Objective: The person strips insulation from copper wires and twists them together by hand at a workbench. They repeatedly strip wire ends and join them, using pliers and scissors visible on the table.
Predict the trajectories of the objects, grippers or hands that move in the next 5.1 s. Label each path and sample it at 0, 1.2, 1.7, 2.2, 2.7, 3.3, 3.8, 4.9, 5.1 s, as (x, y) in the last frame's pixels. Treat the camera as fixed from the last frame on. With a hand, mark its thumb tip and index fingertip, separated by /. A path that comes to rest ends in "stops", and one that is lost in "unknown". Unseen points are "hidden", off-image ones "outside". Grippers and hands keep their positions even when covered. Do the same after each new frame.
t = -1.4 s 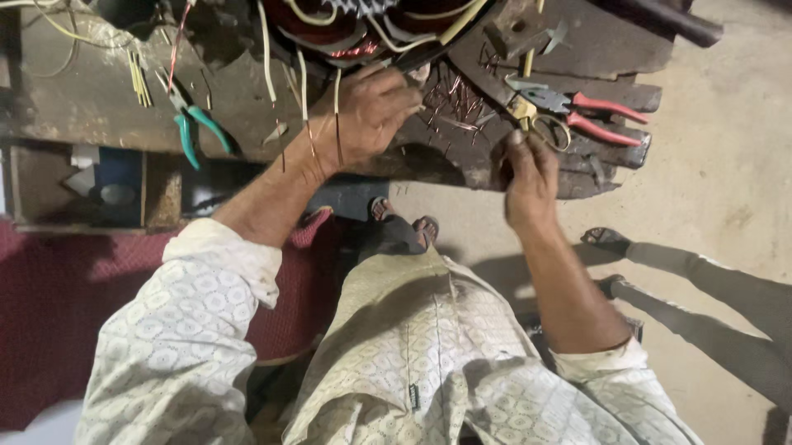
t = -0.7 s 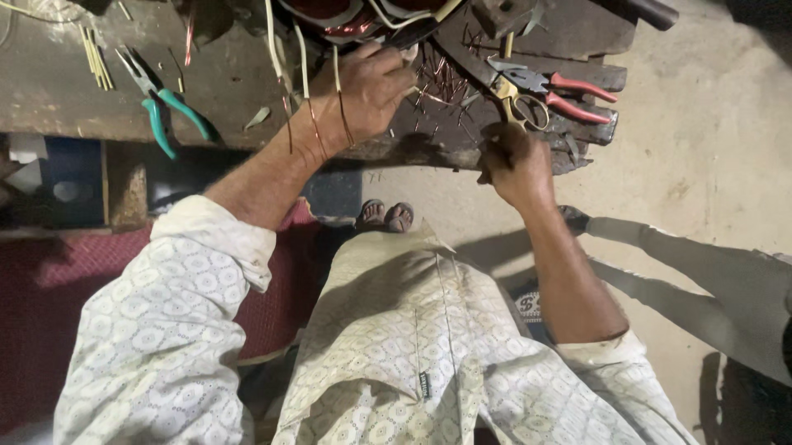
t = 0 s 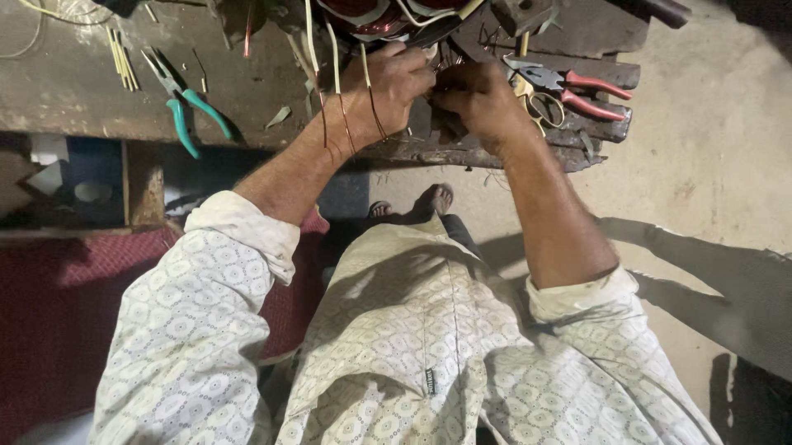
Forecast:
copper lead wire with cream sleeve: (432, 89) (433, 79) (439, 71) (443, 65) (444, 78) (443, 79) (433, 72) (442, 83) (440, 81)
small flat grey scraper blade: hidden hidden hidden hidden hidden (510, 99) (428, 100) hidden hidden
left hand: (413, 88)/(429, 83) (428, 82)/(430, 65) (432, 72)/(440, 44) (437, 68)/(439, 54) (440, 78)/(436, 72) (436, 84)/(435, 74) (417, 85)/(433, 67) (434, 84)/(437, 74) (430, 84)/(435, 73)
right hand: (431, 98)/(425, 88) (472, 93)/(472, 77) (468, 79)/(473, 63) (515, 75)/(512, 67) (492, 112)/(486, 102) (513, 110)/(503, 80) (436, 87)/(460, 77) (508, 99)/(503, 112) (474, 95)/(461, 118)

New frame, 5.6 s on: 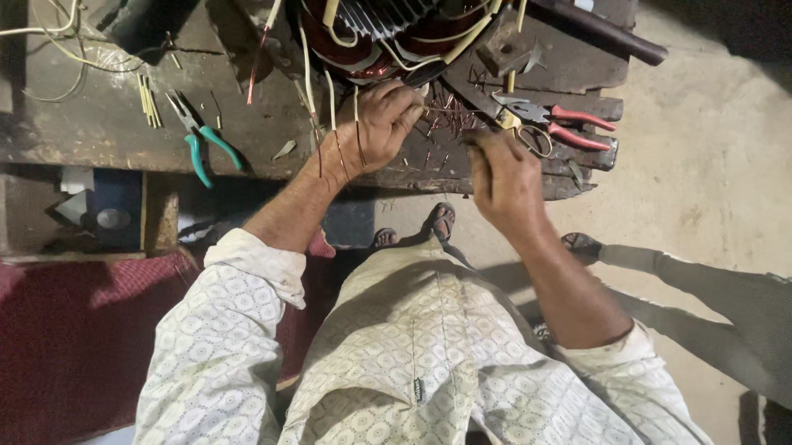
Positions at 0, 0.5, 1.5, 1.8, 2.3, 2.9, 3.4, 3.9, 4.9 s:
copper lead wire with cream sleeve: (426, 108) (425, 107) (422, 104) (425, 118) (423, 121) (419, 110) (419, 119) (416, 127) (420, 128)
left hand: (419, 109)/(419, 103) (417, 112)/(419, 103) (415, 111)/(419, 101) (407, 118)/(419, 109) (410, 121)/(417, 115) (407, 117)/(417, 110) (402, 120)/(416, 117) (404, 122)/(416, 117) (407, 128)/(416, 123)
right hand: (477, 147)/(469, 137) (490, 100)/(485, 95) (540, 84)/(539, 71) (433, 129)/(428, 136) (456, 136)/(451, 145) (423, 121)/(423, 131) (438, 143)/(452, 117) (431, 142)/(437, 133) (437, 152)/(435, 173)

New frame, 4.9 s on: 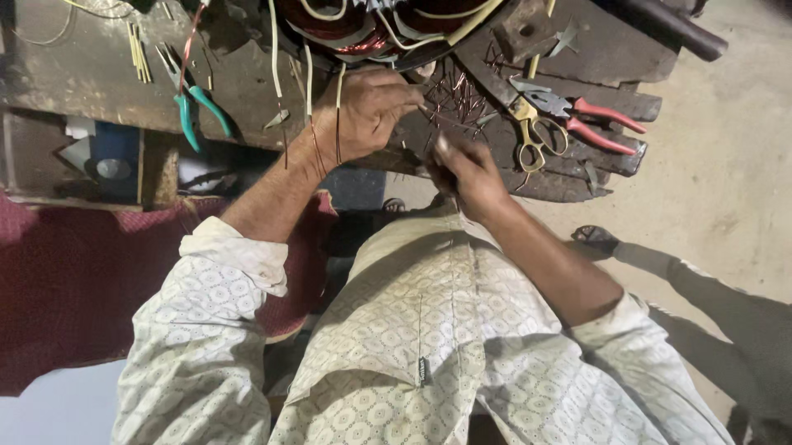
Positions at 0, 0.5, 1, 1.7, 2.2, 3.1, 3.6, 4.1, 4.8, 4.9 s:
copper lead wire with cream sleeve: (422, 109) (422, 109) (425, 105) (423, 95) (428, 86) (426, 75) (436, 84) (433, 104) (412, 108) (396, 103)
left hand: (408, 107)/(419, 102) (406, 104)/(420, 99) (414, 103)/(423, 97) (411, 97)/(421, 93) (418, 89)/(424, 76) (409, 87)/(425, 70) (416, 90)/(424, 75) (415, 98)/(433, 94) (404, 102)/(410, 92) (398, 91)/(398, 77)
right hand: (440, 136)/(435, 159) (473, 131)/(485, 113) (445, 161)/(453, 166) (436, 118)/(445, 93) (469, 126)/(467, 107) (447, 91)/(435, 67) (456, 99)/(459, 79) (484, 110)/(474, 96) (508, 133)/(503, 136) (511, 129)/(504, 126)

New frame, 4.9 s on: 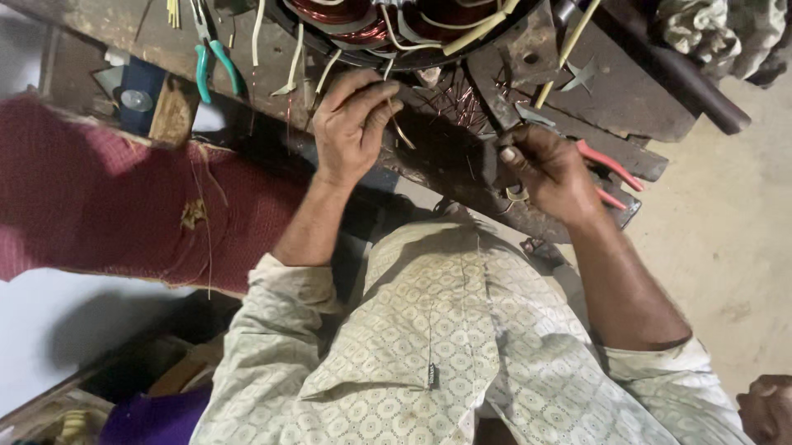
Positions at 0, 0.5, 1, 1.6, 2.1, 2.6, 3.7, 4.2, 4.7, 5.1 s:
copper lead wire with cream sleeve: (391, 108) (384, 67) (392, 71) (402, 97) (422, 107) (410, 121) (398, 118) (405, 112) (379, 48) (401, 43)
small flat grey scraper blade: (505, 145) (476, 145) (468, 131) (480, 160) (483, 180) (416, 155) (394, 166) (461, 186) (464, 177) hidden
left hand: (396, 96)/(397, 83) (366, 61)/(376, 51) (369, 71)/(387, 64) (372, 146)/(389, 137) (447, 111)/(453, 92) (412, 75)/(426, 96) (400, 76)/(409, 106) (400, 112)/(416, 92) (391, 47)/(408, 60) (411, 47)/(421, 59)
right hand: (505, 161)/(500, 156) (477, 154)/(472, 156) (468, 139)/(463, 138) (483, 166)/(475, 164) (484, 182)/(477, 180) (439, 153)/(419, 141) (395, 156)/(385, 158) (454, 193)/(451, 186) (459, 186)/(457, 179) (456, 107)/(418, 82)

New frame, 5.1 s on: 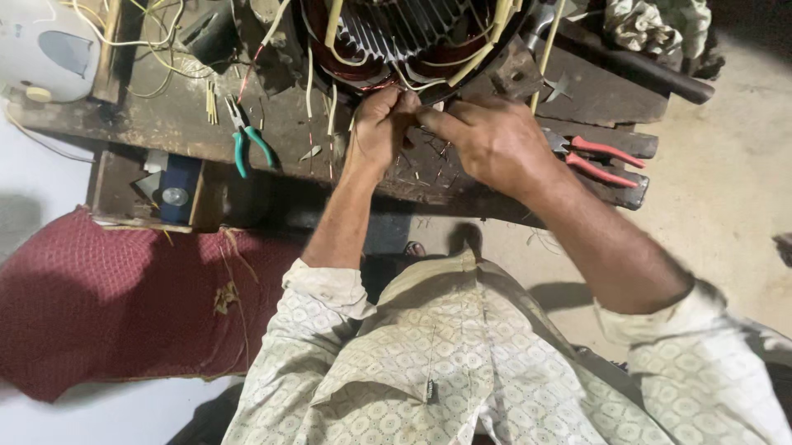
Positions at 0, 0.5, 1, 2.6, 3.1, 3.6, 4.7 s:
copper lead wire with cream sleeve: (407, 89) (408, 78) (406, 77) (412, 97) (418, 99) (420, 112) (420, 112)
copper lead wire with cream sleeve: (353, 122) (353, 122) (353, 122) (353, 122) (353, 122) (376, 118) (392, 148)
small flat grey scraper blade: hidden hidden hidden hidden (485, 162) (485, 170) (420, 190)
left hand: (415, 91)/(424, 100) (424, 101)/(430, 93) (423, 86)/(430, 103) (443, 97)/(450, 92) (441, 120)/(432, 94) (375, 138)/(380, 116) (386, 155)/(408, 145)
right hand: (463, 130)/(427, 116) (461, 104)/(434, 92) (472, 55)/(469, 45) unknown

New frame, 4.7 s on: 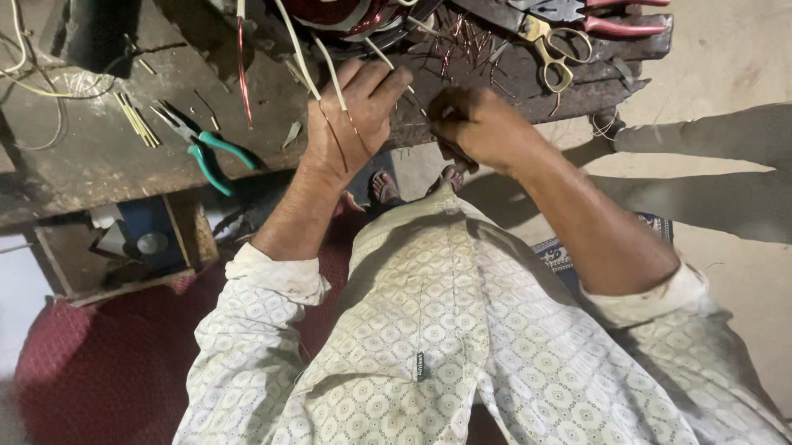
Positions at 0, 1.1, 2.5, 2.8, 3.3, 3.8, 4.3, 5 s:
small flat grey scraper blade: (431, 120) hidden hidden (395, 118) (472, 152) hidden hidden hidden
left hand: (382, 94)/(405, 73) (384, 98)/(403, 73) (384, 90)/(389, 74) (384, 94)/(385, 74) (388, 85)/(390, 76) (394, 88)/(398, 75) (391, 90)/(399, 76) (386, 93)/(404, 72)
right hand: (438, 118)/(432, 109) (446, 119)/(441, 103) (454, 134)/(466, 140) (408, 104)/(440, 88) (460, 134)/(481, 135) (463, 116)/(460, 123) (461, 108)/(456, 125) (462, 121)/(471, 114)

